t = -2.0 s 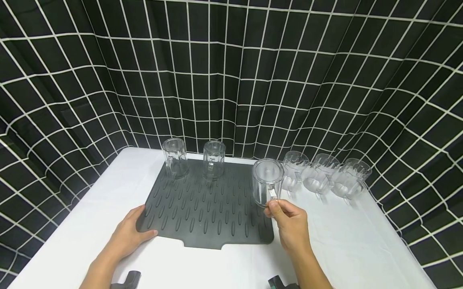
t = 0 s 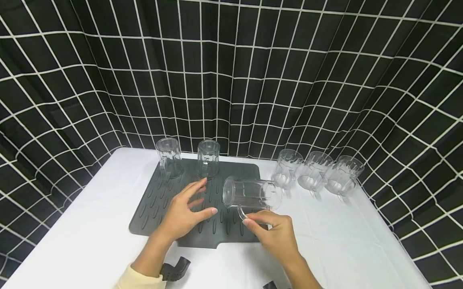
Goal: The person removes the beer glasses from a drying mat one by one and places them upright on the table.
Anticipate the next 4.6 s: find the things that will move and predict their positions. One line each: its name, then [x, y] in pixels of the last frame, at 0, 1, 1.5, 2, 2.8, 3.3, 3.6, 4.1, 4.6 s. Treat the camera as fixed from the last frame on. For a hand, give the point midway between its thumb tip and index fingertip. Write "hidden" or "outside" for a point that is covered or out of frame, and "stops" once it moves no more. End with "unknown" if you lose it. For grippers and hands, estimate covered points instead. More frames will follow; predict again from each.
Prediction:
clear beer mug with handle: [251, 195] [232, 201] [231, 190] [238, 193] [240, 198] [248, 195] [261, 188] [278, 186] [288, 188]
left hand: [216, 195] [219, 199] [217, 194] [225, 203] [229, 209] [226, 204] [217, 198] [195, 198] [164, 201]
right hand: [249, 221] [243, 222] [253, 208] [255, 212] [254, 219] [255, 221] [268, 215] [283, 210] [294, 209]

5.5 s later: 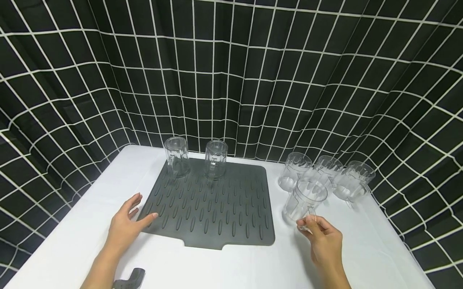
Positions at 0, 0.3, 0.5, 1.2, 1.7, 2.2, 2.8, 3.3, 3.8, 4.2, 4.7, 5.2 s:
left hand: [151, 203] [154, 211] [155, 214] stops
right hand: [309, 218] [309, 219] [308, 219] [308, 220] [328, 220] [349, 211] [278, 167] [244, 160] [228, 164] [220, 167] [212, 169] [212, 173]

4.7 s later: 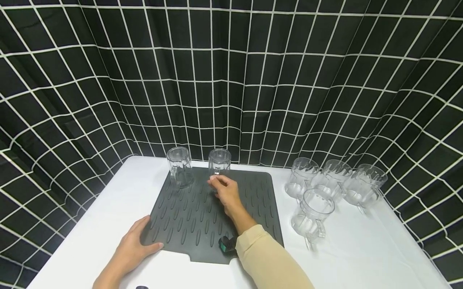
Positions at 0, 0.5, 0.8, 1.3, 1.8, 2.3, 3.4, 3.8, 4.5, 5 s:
clear beer mug with handle: [219, 168] [220, 169] [227, 171] [239, 181] [256, 193] [263, 194] [260, 202] [260, 203] [257, 205] [248, 209]
right hand: [215, 178] [215, 182] [222, 185] [235, 199] [252, 217] [260, 220] [262, 227] [259, 229] [257, 234] [247, 239]

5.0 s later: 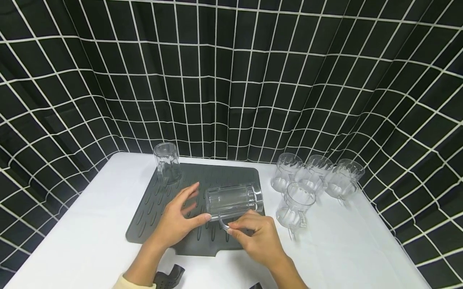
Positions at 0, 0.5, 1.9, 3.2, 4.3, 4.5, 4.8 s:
clear beer mug with handle: [234, 201] [227, 204] [223, 195] [224, 201] [243, 193] [254, 188] [273, 181]
left hand: [208, 200] [213, 206] [215, 204] [222, 211] [206, 206] [194, 202] [174, 199]
right hand: [232, 231] [228, 236] [240, 212] [225, 229] [245, 220] [258, 216] [279, 210]

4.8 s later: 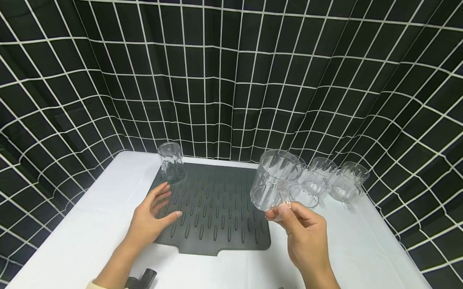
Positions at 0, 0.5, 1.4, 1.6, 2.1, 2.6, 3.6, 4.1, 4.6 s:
clear beer mug with handle: [276, 181] [305, 177] [346, 178] [354, 181] [349, 193] [336, 206] [334, 212] stops
left hand: [178, 198] [159, 202] [150, 219] [151, 223] unknown
right hand: [282, 211] [312, 206] [359, 204] [364, 207] [362, 216] [350, 225] [343, 231] [354, 227] [384, 226]

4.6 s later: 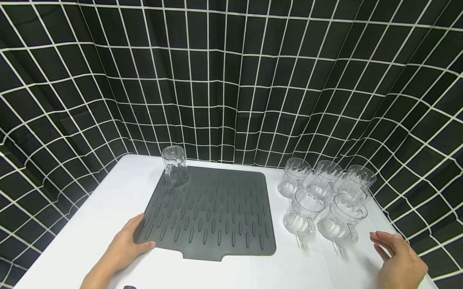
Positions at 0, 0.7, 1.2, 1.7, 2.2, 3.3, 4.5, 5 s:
right hand: [394, 232] [408, 235] [363, 219] [315, 199] [274, 189] [221, 174] [187, 174] [178, 172]

